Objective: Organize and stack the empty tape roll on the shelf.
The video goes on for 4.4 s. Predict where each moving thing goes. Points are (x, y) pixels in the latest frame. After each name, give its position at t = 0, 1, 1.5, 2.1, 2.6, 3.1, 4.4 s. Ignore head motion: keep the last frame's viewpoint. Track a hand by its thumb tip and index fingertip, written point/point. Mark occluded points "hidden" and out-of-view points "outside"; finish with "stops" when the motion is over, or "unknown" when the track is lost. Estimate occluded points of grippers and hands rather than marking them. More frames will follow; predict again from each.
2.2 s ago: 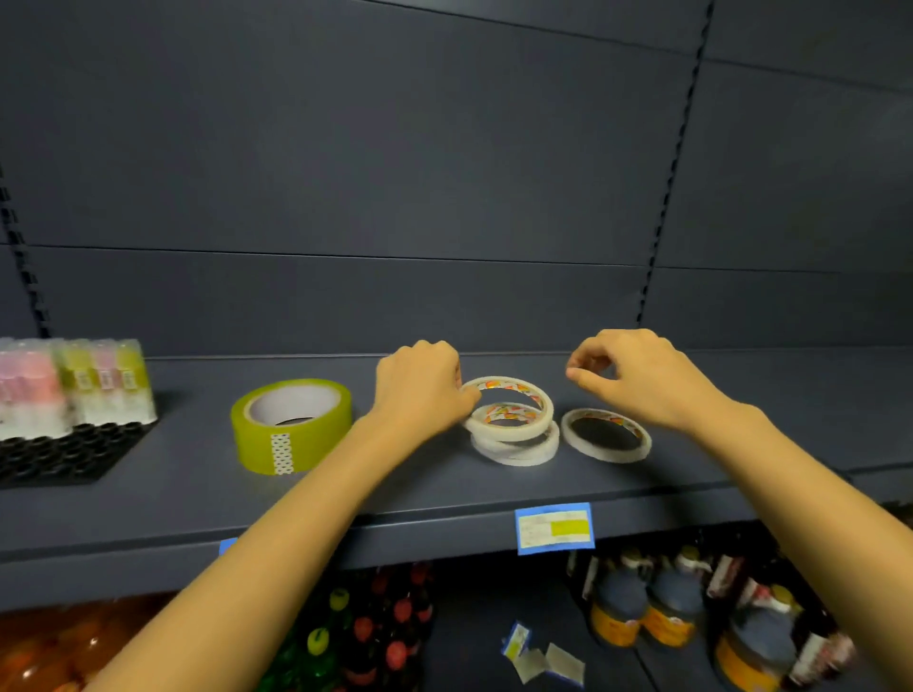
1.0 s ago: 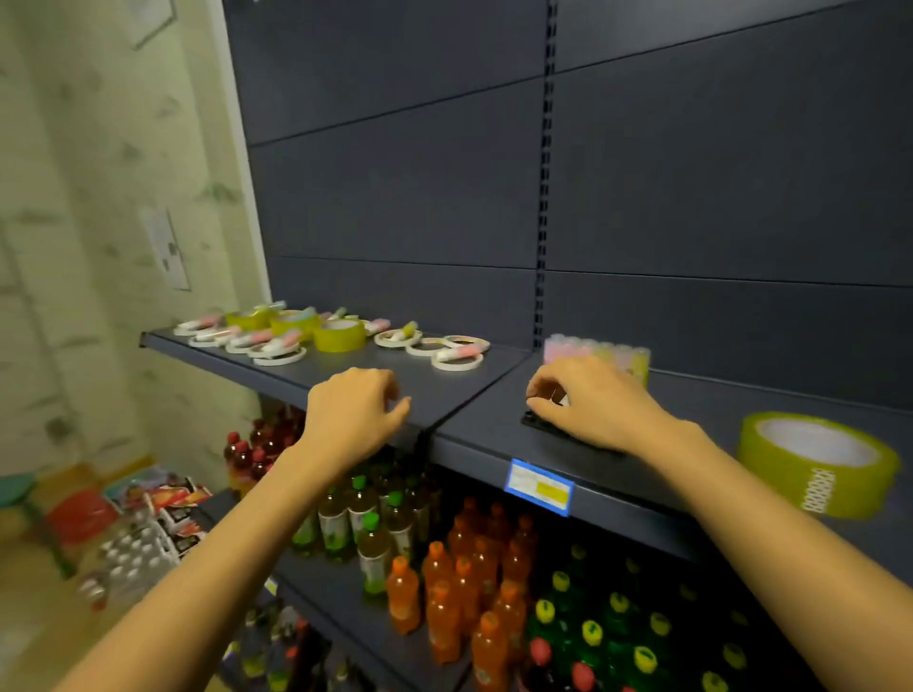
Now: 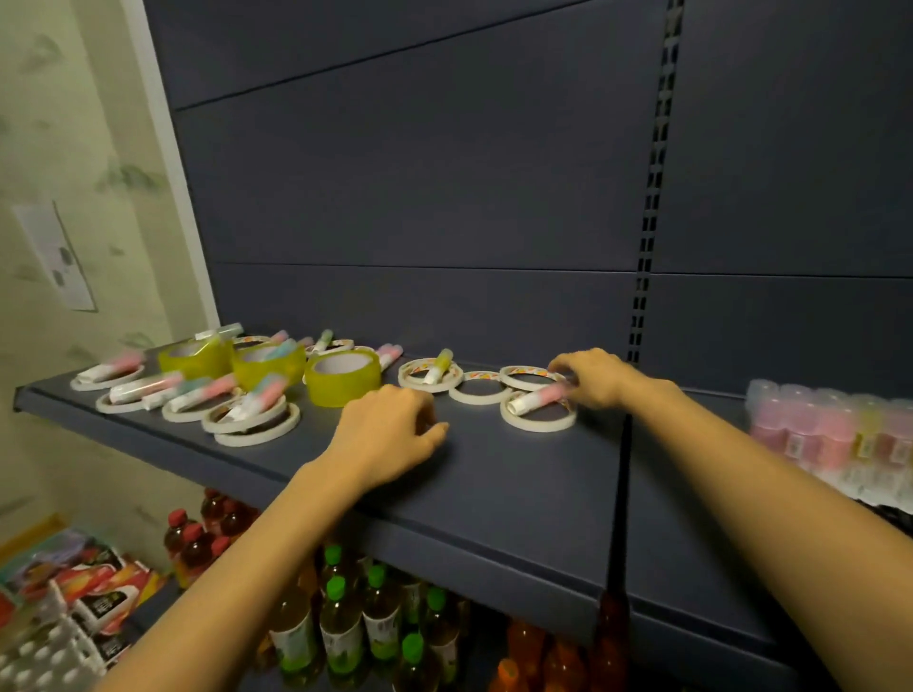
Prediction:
pink and white tube: (539, 398) (684, 335) (881, 434) (871, 463) hidden hidden hidden
thin white tape roll: (538, 414) (554, 411) (668, 416) (719, 427) outside outside outside
left hand: (451, 411)/(431, 413) (536, 420)/(533, 418) (650, 429)/(650, 428) (759, 466)/(752, 464) outside unknown
right hand: (561, 397)/(548, 371) (695, 311)/(703, 293) (877, 403)/outside (871, 401)/(868, 404) outside outside outside

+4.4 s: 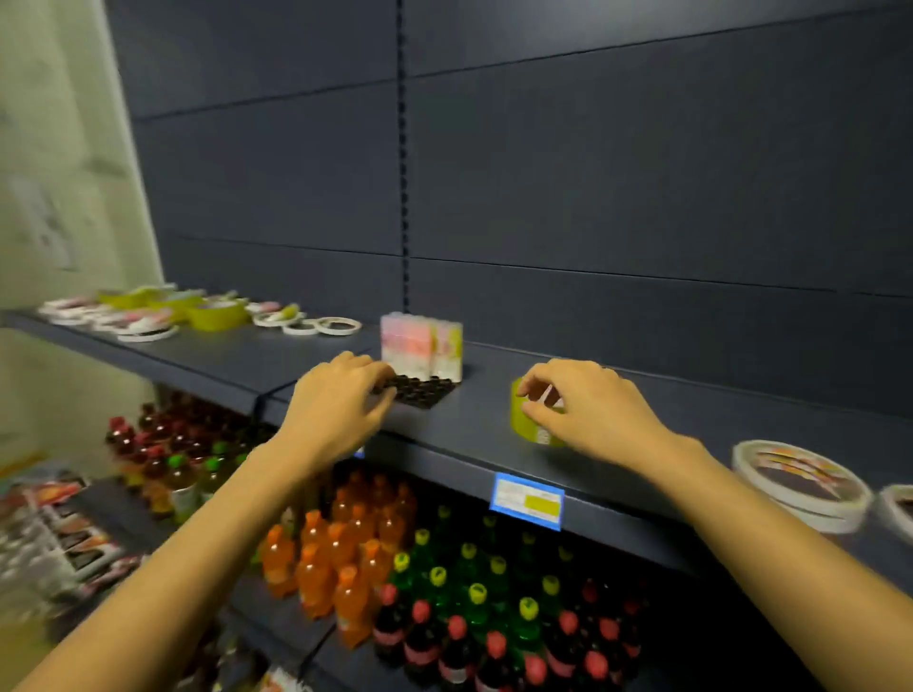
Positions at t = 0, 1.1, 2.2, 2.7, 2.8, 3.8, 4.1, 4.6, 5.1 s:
thin white tape roll: (337, 325) (337, 325) (331, 300) (346, 290) (361, 293) (895, 522) outside outside hidden
thin white tape roll: (302, 328) (302, 328) (309, 320) (311, 284) (321, 281) (669, 415) (769, 443) (796, 458) (808, 469)
left hand: (397, 382)/(394, 369) (195, 337)/(196, 338) (292, 317)/(299, 320) (290, 287)/(303, 285) (298, 284)/(314, 281) (667, 422)/(676, 417) (779, 456)/(770, 448) (809, 445)/(809, 438) (621, 368)/(609, 364)
right hand: (520, 394)/(511, 387) (314, 312)/(327, 318) (342, 291)/(349, 303) (364, 280)/(374, 303) (382, 283)/(391, 310) outside outside outside (730, 397)/(745, 399)

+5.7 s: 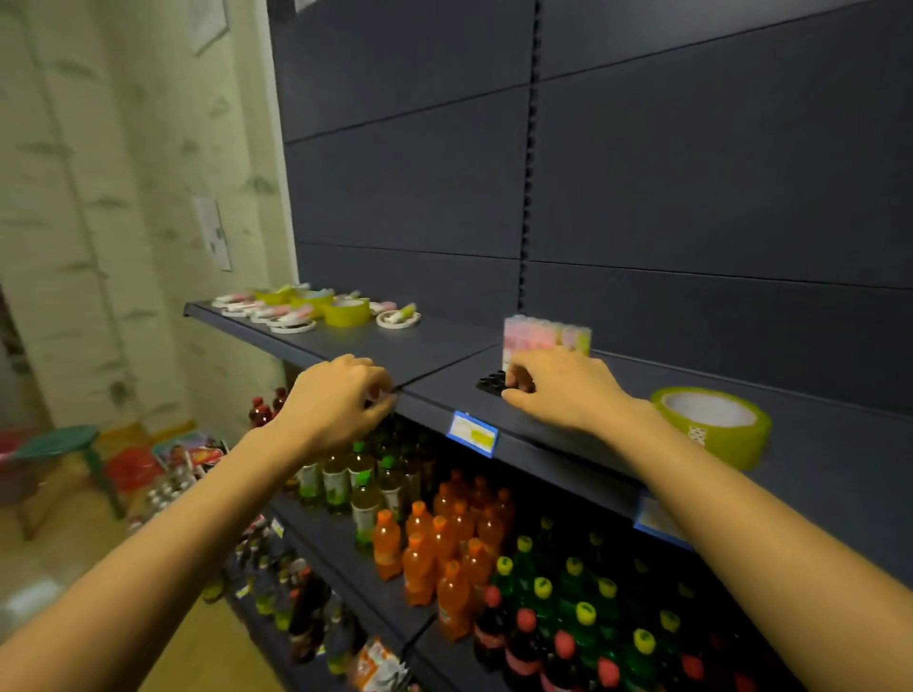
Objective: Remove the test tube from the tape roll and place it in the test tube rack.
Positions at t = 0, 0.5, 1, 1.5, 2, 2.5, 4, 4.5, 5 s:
yellow-green and white tube: (402, 312) (402, 312) (402, 312) (403, 319) (411, 295) (418, 304) (558, 354) stops
thin white tape roll: (398, 320) (398, 320) (398, 320) (398, 320) (398, 320) (401, 310) (446, 328) (555, 358) outside
left hand: (398, 384)/(392, 383) (281, 360)/(281, 359) (304, 322)/(306, 323) (342, 294)/(343, 299) (382, 295)/(383, 295) (398, 301)/(395, 301) (461, 319)/(449, 323) (573, 347)/(555, 349) outside
right hand: (502, 383)/(507, 381) (369, 344)/(377, 345) (373, 317)/(384, 315) (392, 301)/(414, 296) (400, 275)/(413, 272) (405, 285)/(421, 278) (534, 336)/(562, 314) (687, 387)/(708, 372) outside

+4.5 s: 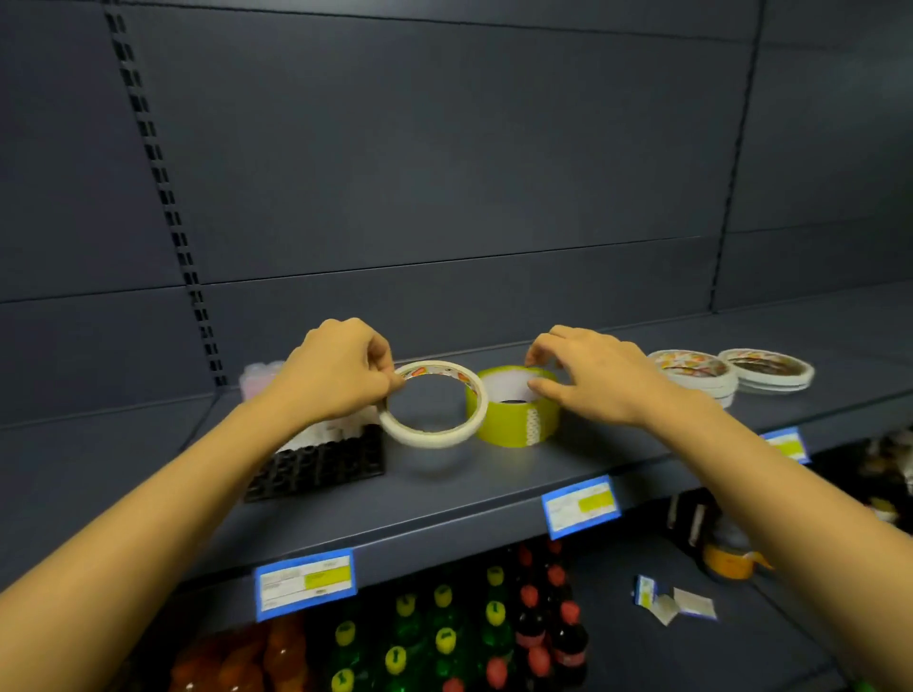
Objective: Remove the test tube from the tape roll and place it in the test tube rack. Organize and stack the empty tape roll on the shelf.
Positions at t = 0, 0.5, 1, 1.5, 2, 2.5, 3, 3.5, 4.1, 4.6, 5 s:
thin white tape roll: (432, 404) (749, 350) (767, 358) stops
thin white tape roll: outside outside outside outside outside outside outside outside outside (126, 454) (424, 460)
wide yellow tape roll: outside outside outside outside outside outside outside outside outside outside (230, 444)
left hand: (400, 378)/(389, 391) (700, 337)/(700, 348) (734, 343)/(709, 347) (536, 372)/(506, 368) outside outside outside outside outside outside (210, 404)/(186, 420)
right hand: (524, 372)/(523, 351) (806, 321)/(797, 315) (857, 312)/(846, 309) (644, 355)/(628, 349) (213, 527)/(205, 511) outside outside outside outside/(38, 440) (150, 423)/(200, 457) (459, 425)/(505, 468)

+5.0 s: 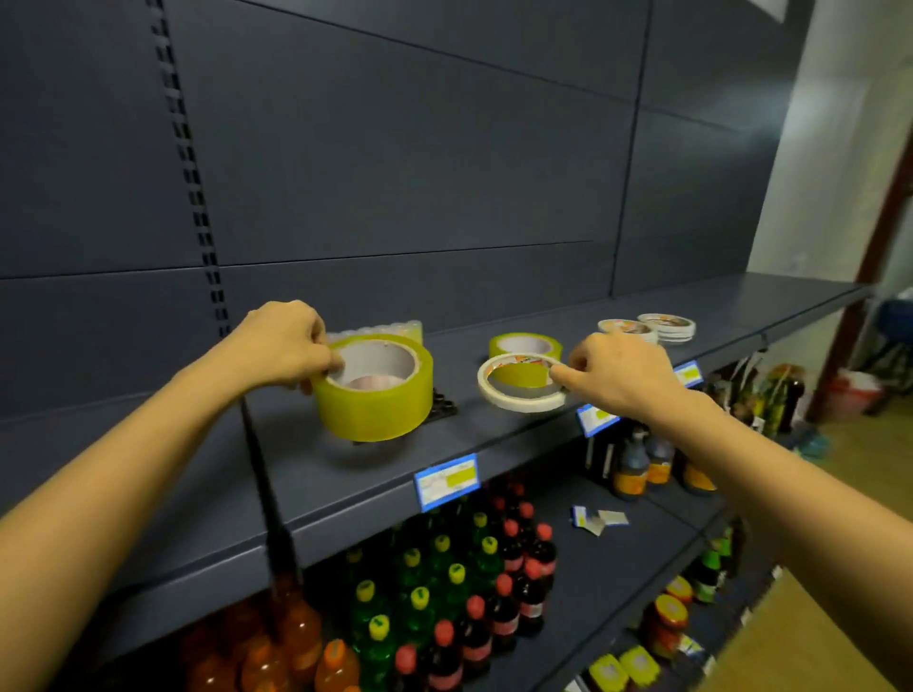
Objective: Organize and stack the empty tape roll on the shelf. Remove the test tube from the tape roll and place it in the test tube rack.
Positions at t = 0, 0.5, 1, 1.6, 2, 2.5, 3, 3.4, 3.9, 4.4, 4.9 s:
thin white tape roll: (524, 382) (675, 358) (661, 320) (624, 325) stops
wide yellow tape roll: (374, 385) (537, 331) stops
left hand: (336, 359)/(319, 372) (503, 315)/(494, 328) (508, 307)/(491, 311) (554, 263)/(529, 268) (530, 310)/(502, 315) (410, 493)/(347, 517) unknown
right hand: (544, 356)/(577, 381) (690, 337)/(728, 367) (679, 303)/(694, 318) (625, 289)/(639, 290) (567, 309)/(558, 309) (449, 401)/(436, 397) outside/(1, 652) outside outside outside outside

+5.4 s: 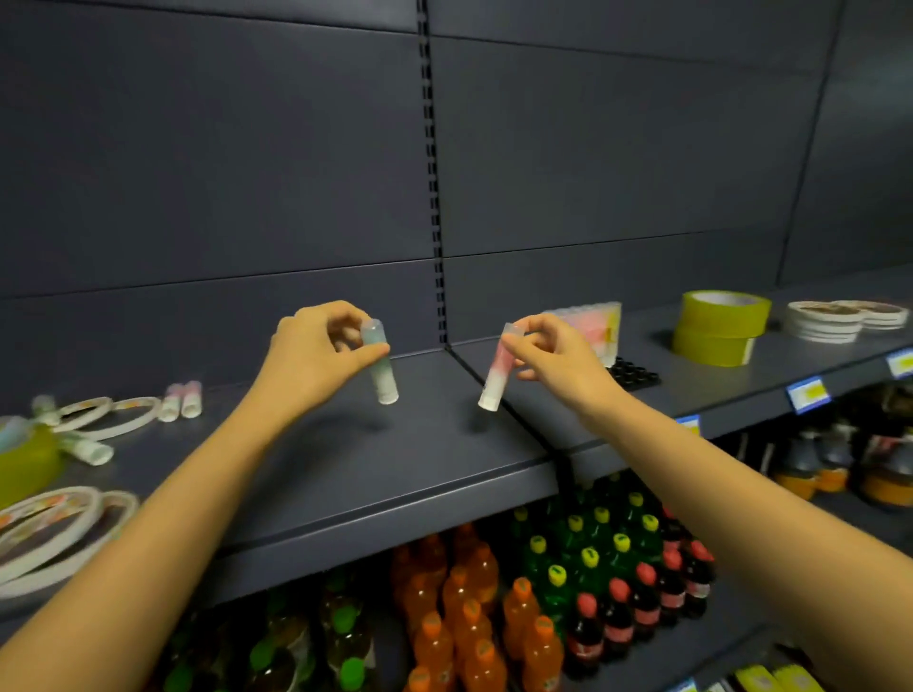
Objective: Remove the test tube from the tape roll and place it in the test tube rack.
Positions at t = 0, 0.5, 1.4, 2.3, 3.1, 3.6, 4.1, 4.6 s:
pink and white tube: (501, 367) (652, 323) (644, 326) hidden hidden hidden hidden hidden
blue and white tube: (379, 361) (576, 349) stops
pink and white tube: outside outside outside outside outside outside (268, 369) (574, 335)
thin white tape roll: (36, 531) (36, 531) (36, 531) (36, 531) (36, 531) (69, 511) (384, 407) (638, 377)
left hand: (386, 344)/(378, 331) (592, 329)/(578, 324) (581, 326)/(565, 321) (256, 397)/(239, 410) outside outside (282, 357)/(261, 349) (576, 321)/(565, 307)
right hand: (502, 333)/(506, 331) (654, 304)/(658, 291) (629, 289)/(613, 283) (391, 349)/(375, 346) (30, 468)/(47, 469) (74, 466)/(111, 459) (389, 379)/(404, 383) (634, 354)/(647, 357)

